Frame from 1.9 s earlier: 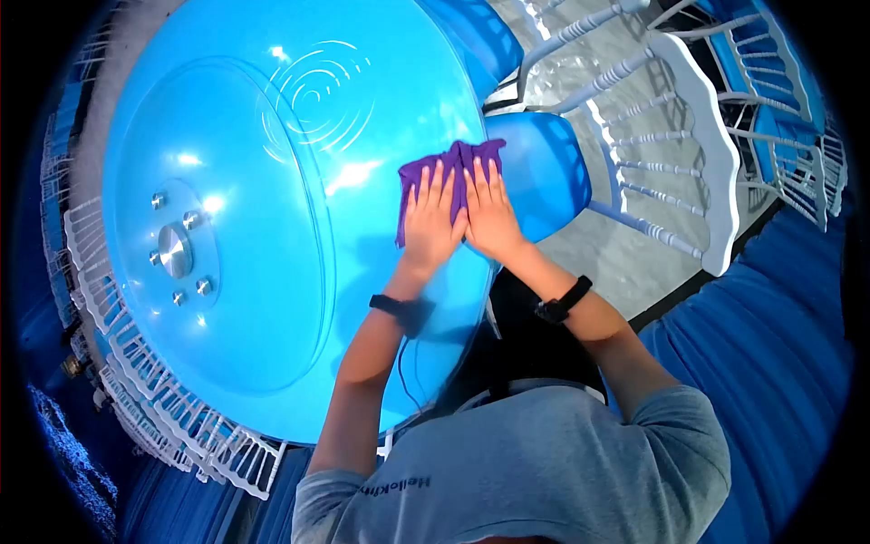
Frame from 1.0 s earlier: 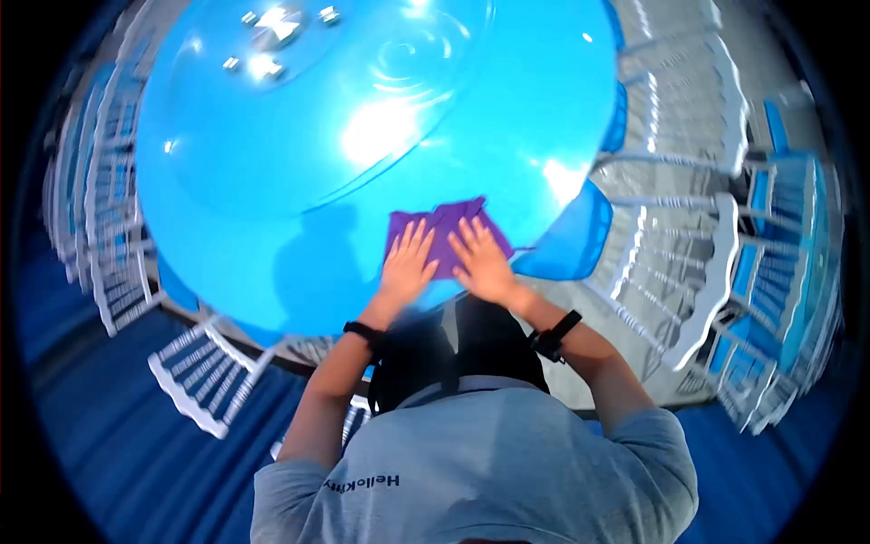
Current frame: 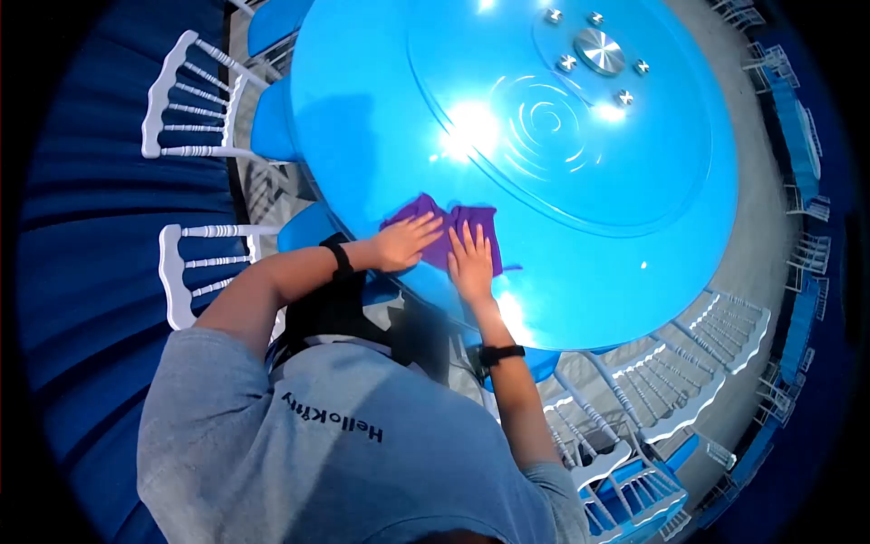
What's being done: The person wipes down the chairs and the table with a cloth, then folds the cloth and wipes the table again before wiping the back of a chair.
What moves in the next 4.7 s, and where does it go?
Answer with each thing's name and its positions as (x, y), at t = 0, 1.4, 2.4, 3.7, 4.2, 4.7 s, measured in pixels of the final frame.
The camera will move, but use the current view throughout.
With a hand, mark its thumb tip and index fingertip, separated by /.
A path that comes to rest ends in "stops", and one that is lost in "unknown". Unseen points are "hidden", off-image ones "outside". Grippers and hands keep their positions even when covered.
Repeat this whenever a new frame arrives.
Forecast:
purple cloth: (446, 231) (347, 60) (322, 41) (352, 40) (333, 77) (366, 53)
left hand: (419, 254)/(441, 231) (332, 73)/(341, 54) (313, 52)/(314, 37) (342, 48)/(347, 31) (322, 89)/(328, 66) (353, 69)/(359, 49)
right hand: (451, 255)/(453, 229) (344, 75)/(348, 58) (325, 53)/(326, 38) (350, 53)/(356, 36) (331, 96)/(336, 76) (364, 70)/(370, 49)

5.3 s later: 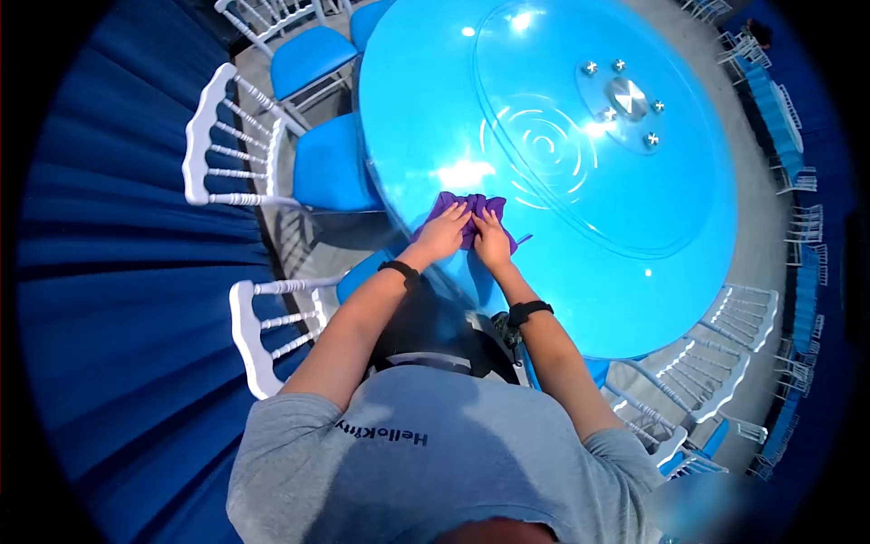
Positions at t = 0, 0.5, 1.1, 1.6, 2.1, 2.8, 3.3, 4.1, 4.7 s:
purple cloth: (470, 218) (442, 228) (318, 173) (306, 210) (356, 214) (464, 290) (513, 256) (580, 284) (561, 336)
white chair with blue seat: (279, 156) (279, 156) (279, 156) (276, 165) (265, 202) (277, 223) stops
left hand: (458, 235)/(469, 214) (424, 244)/(436, 223) (231, 150)/(215, 142) (208, 192)/(196, 199) (216, 244)/(205, 253) (461, 278)/(465, 275) (528, 260)/(545, 232) (577, 301)/(573, 289) (570, 328)/(573, 311)
right hand: (480, 236)/(473, 214) (451, 249)/(440, 224) (330, 170)/(314, 164) (318, 208)/(301, 203) (372, 212)/(354, 201) (498, 287)/(494, 252) (509, 279)/(499, 258) (548, 317)/(559, 302) (552, 322)/(564, 312)

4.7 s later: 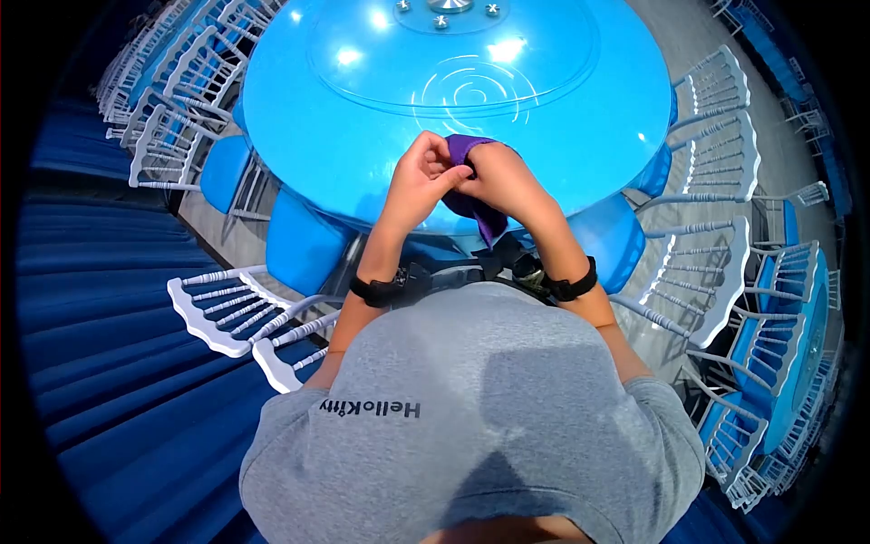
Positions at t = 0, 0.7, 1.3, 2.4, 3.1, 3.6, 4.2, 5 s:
purple cloth: (472, 184) (469, 199) (465, 182) (460, 154) (464, 159) (449, 172) (447, 167) (448, 163)
left hand: (465, 169)/(453, 154) (464, 169)/(459, 181) (459, 167)/(460, 154) (332, 148)/(334, 139) (359, 161)/(358, 153) (385, 161)/(365, 144) (438, 171)/(428, 146) (441, 165)/(439, 140)
right hand: (454, 180)/(462, 165) (467, 195)/(480, 189) (468, 178)/(466, 174) (580, 110)/(571, 108) (573, 130)/(567, 129) (499, 166)/(509, 147) (454, 171)/(463, 143) (462, 165)/(459, 145)

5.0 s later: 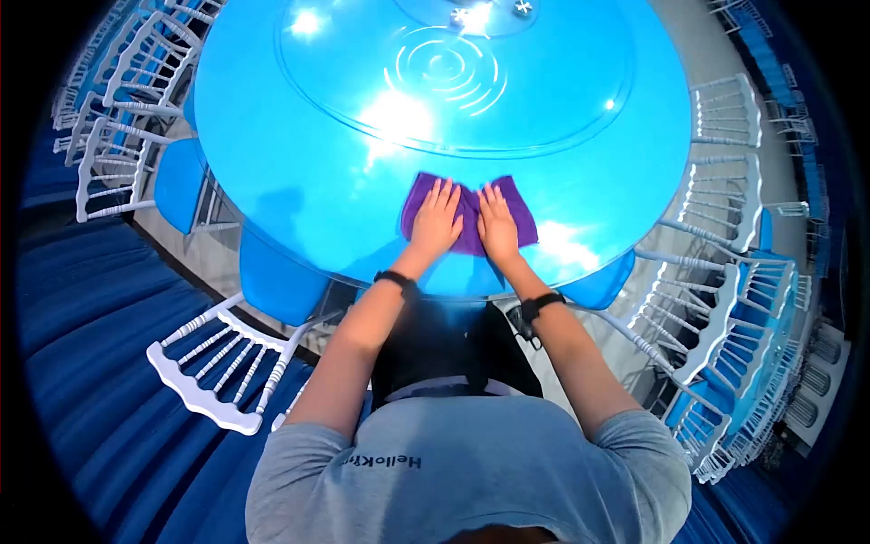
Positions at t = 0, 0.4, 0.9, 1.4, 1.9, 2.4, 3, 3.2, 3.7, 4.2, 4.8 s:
purple cloth: (468, 215) (491, 199) (491, 163) (565, 143) (506, 162) (570, 140) (548, 137) (582, 145) (487, 156) (557, 145) (522, 159)
round glass turntable: (455, 48) (455, 48) (465, 44) (485, 51) (480, 49) (473, 56) (478, 54) (476, 52) (473, 51) (470, 53) (460, 63)
left hand: (460, 217)/(458, 187) (406, 171)/(401, 161) (363, 117)/(370, 130) (415, 137)/(419, 156) (467, 145)/(467, 163) (404, 134)/(423, 151) (393, 139)/(397, 154) (390, 129)/(390, 143) (425, 138)/(420, 151) (404, 134)/(404, 147) (374, 138)/(377, 151)
right hand: (482, 216)/(480, 192) (536, 181)/(540, 159) (495, 141)/(502, 119) (574, 121)/(579, 106) (499, 141)/(490, 125) (571, 119)/(567, 112) (545, 121)/(541, 110) (588, 123)/(590, 118) (443, 151)/(443, 143) (549, 129)/(553, 124) (532, 145)/(537, 133)

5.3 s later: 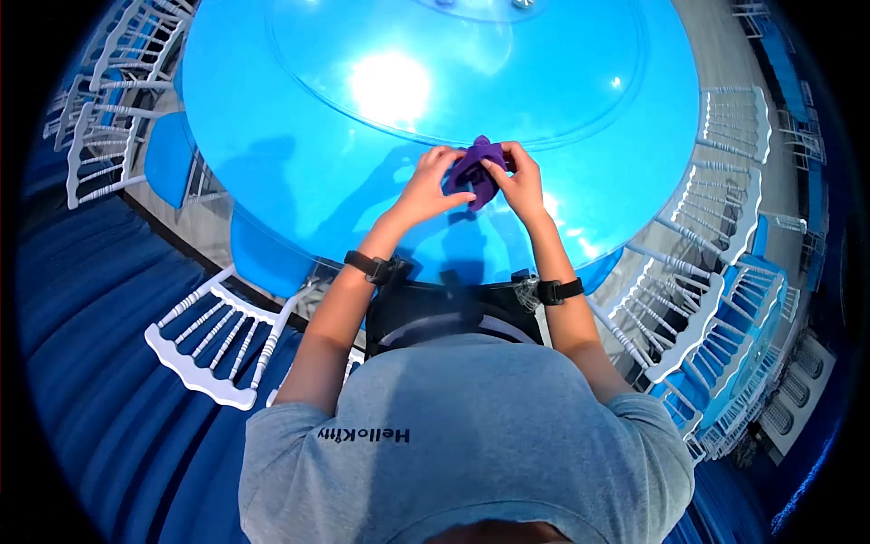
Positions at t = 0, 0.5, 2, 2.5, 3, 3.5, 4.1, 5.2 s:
purple cloth: (478, 171) (467, 174) (502, 164) (402, 145) (508, 174) (566, 162) (512, 148) (544, 147)
round glass turntable: (469, 44) (469, 44) (457, 53) (461, 58) (463, 56) (469, 61) stops
left hand: (470, 186)/(462, 154) (456, 180)/(450, 163) (349, 103)/(347, 117) (383, 119)/(378, 130) (403, 124)/(399, 136) (400, 124)/(397, 135) (396, 124)/(389, 134) (410, 129)/(405, 138)
right hand: (484, 163)/(492, 151) (466, 212)/(478, 204) (503, 147)/(501, 139) (383, 157)/(387, 159) (537, 154)/(528, 146) (555, 157)/(558, 157) (493, 144)/(497, 146) (563, 131)/(564, 133)

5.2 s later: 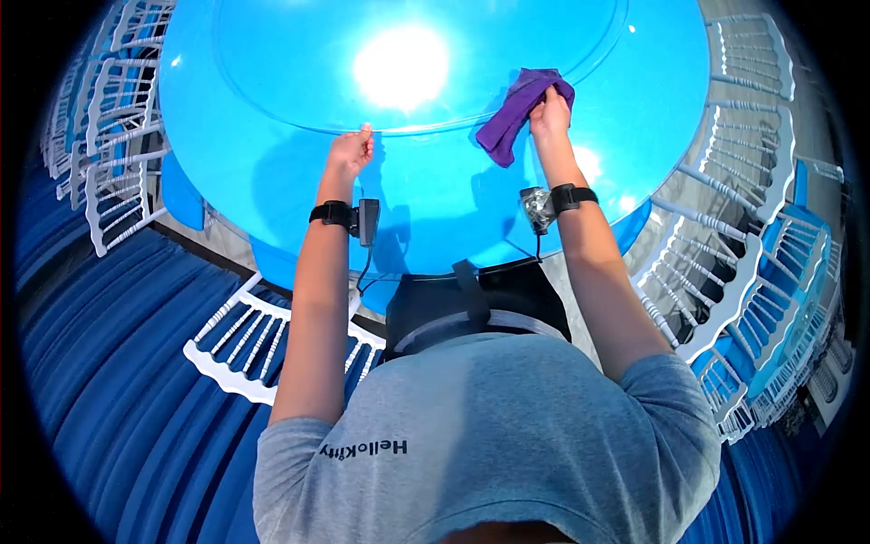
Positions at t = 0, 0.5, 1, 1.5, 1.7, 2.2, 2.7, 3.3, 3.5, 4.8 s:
purple cloth: (525, 109) (509, 115) (524, 102) (465, 119) (471, 121) (523, 112) (491, 114) (576, 131) (523, 73) (420, 85)
left hand: (370, 124)/(367, 134) (370, 122)/(367, 133) (430, 119)/(429, 132) (408, 126)/(404, 147) (346, 130)/(357, 144) (324, 117)/(330, 129) (336, 120)/(339, 133) (358, 123)/(367, 135) (361, 124)/(368, 135) (384, 125)/(392, 137)
right hand: (543, 87)/(545, 89) (518, 92)/(526, 98) (522, 89)/(520, 87) (463, 113)/(463, 110) (476, 107)/(479, 102) (534, 94)/(535, 90) (481, 107)/(479, 106) (574, 127)/(576, 116) (503, 103)/(511, 85) (448, 111)/(428, 96)

